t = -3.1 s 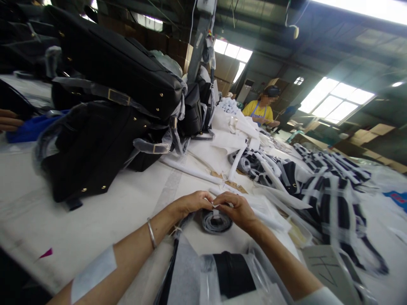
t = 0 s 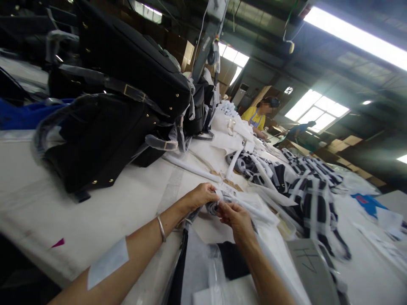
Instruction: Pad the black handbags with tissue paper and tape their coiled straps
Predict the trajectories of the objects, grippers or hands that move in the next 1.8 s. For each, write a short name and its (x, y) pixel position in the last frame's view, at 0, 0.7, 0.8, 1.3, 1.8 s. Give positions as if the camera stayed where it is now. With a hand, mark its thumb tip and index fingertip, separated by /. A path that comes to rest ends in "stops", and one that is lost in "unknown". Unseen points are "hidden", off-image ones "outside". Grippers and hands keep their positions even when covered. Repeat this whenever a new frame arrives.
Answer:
black handbag wrapped in tissue: (213, 271) (213, 271) (213, 271) (213, 271) (221, 288)
left hand: (218, 199)/(218, 194) (218, 195)/(216, 194) (218, 195)/(216, 194) (212, 186)/(207, 180) (218, 198)/(210, 188)
right hand: (220, 201)/(221, 210) (220, 197)/(226, 201) (220, 196)/(219, 191) (239, 212)/(237, 193) outside

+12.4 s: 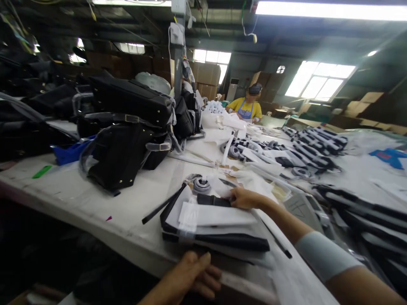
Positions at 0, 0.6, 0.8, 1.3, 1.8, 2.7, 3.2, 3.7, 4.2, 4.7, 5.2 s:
black handbag wrapped in tissue: (213, 222) (212, 226) (212, 225) (211, 225) (207, 225) (205, 219) (213, 183) (204, 175) (210, 179) (202, 208) (200, 211)
white tissue paper strip: (223, 186) (226, 184) (229, 175) (224, 190) (235, 235) (231, 227) (230, 200) (222, 189) (226, 211) (225, 238) (223, 267)
left hand: (213, 257)/(217, 272) (217, 250)/(226, 233) (221, 247)/(229, 231) (220, 249)/(231, 236) (217, 249)/(226, 228) (225, 242)/(236, 225) (200, 193)/(201, 168) (197, 186)/(192, 160) (200, 190)/(201, 165) (213, 237)/(226, 220) (221, 238)/(227, 233)
right hand: (236, 208)/(231, 205) (234, 198)/(233, 200) (234, 190)/(232, 190) (227, 200)/(229, 203) (243, 251)/(235, 249) (280, 242)/(262, 238) (253, 215)/(250, 208) (221, 193)/(219, 186) (223, 207)/(222, 208) (229, 273)/(226, 285) (219, 289)/outside

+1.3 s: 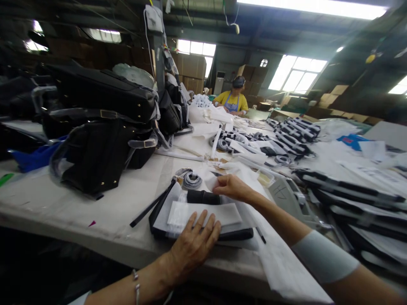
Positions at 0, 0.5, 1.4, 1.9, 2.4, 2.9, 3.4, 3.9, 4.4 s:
black handbag wrapped in tissue: (200, 217) (196, 217) (194, 212) (200, 176) (191, 169) (196, 173) (190, 201) stops
white tissue paper strip: (212, 182) (223, 223) (220, 216) (218, 191) (210, 181) (214, 202) (215, 227) (214, 254) (210, 252)
left hand: (210, 238)/(220, 225) (207, 238)/(215, 217) (214, 231)/(224, 214) (187, 187)/(187, 162) (184, 180)/(177, 155) (188, 184)/(187, 159) (203, 228)/(215, 210) (211, 227)/(216, 222) (209, 230)/(215, 229)
right hand: (216, 192)/(217, 194) (231, 236)/(223, 235) (263, 223)/(248, 222) (239, 203)/(236, 196) (209, 186)/(207, 179) (211, 199)/(210, 199) (218, 258)/(217, 269) (210, 275)/(213, 291) (209, 265)/(211, 286)

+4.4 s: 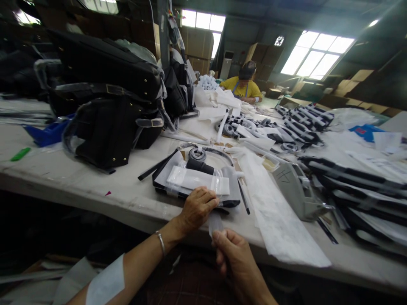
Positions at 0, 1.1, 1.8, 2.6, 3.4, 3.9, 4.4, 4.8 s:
white tissue paper strip: (216, 220) (217, 206) (218, 197) (214, 192) (218, 191) (219, 190) (215, 188) (216, 189)
left hand: (214, 204)/(220, 203) (213, 206)/(218, 206) (215, 202)/(219, 196) (214, 203)/(215, 185) (219, 211)/(223, 202) (221, 212)/(221, 196) (215, 206)/(220, 195) (217, 207)/(221, 194)
right hand: (215, 230)/(216, 247) (222, 218)/(214, 202) (225, 213)/(212, 209) (218, 192)/(218, 199) (219, 189)/(221, 193) (225, 183)/(226, 186) (324, 195)/(324, 202) (316, 192)/(315, 196)

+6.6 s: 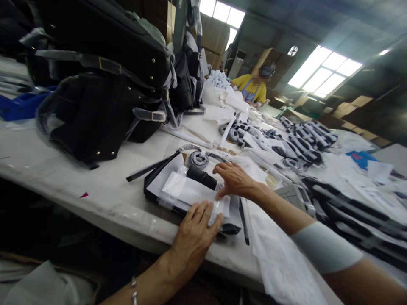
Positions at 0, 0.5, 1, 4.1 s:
left hand: (216, 228)/(221, 215) (219, 240)/(225, 217) (163, 177)/(163, 166) unknown
right hand: (216, 199)/(213, 173) (250, 193)/(250, 187) (222, 227)/(204, 228) (260, 159)/(255, 153)

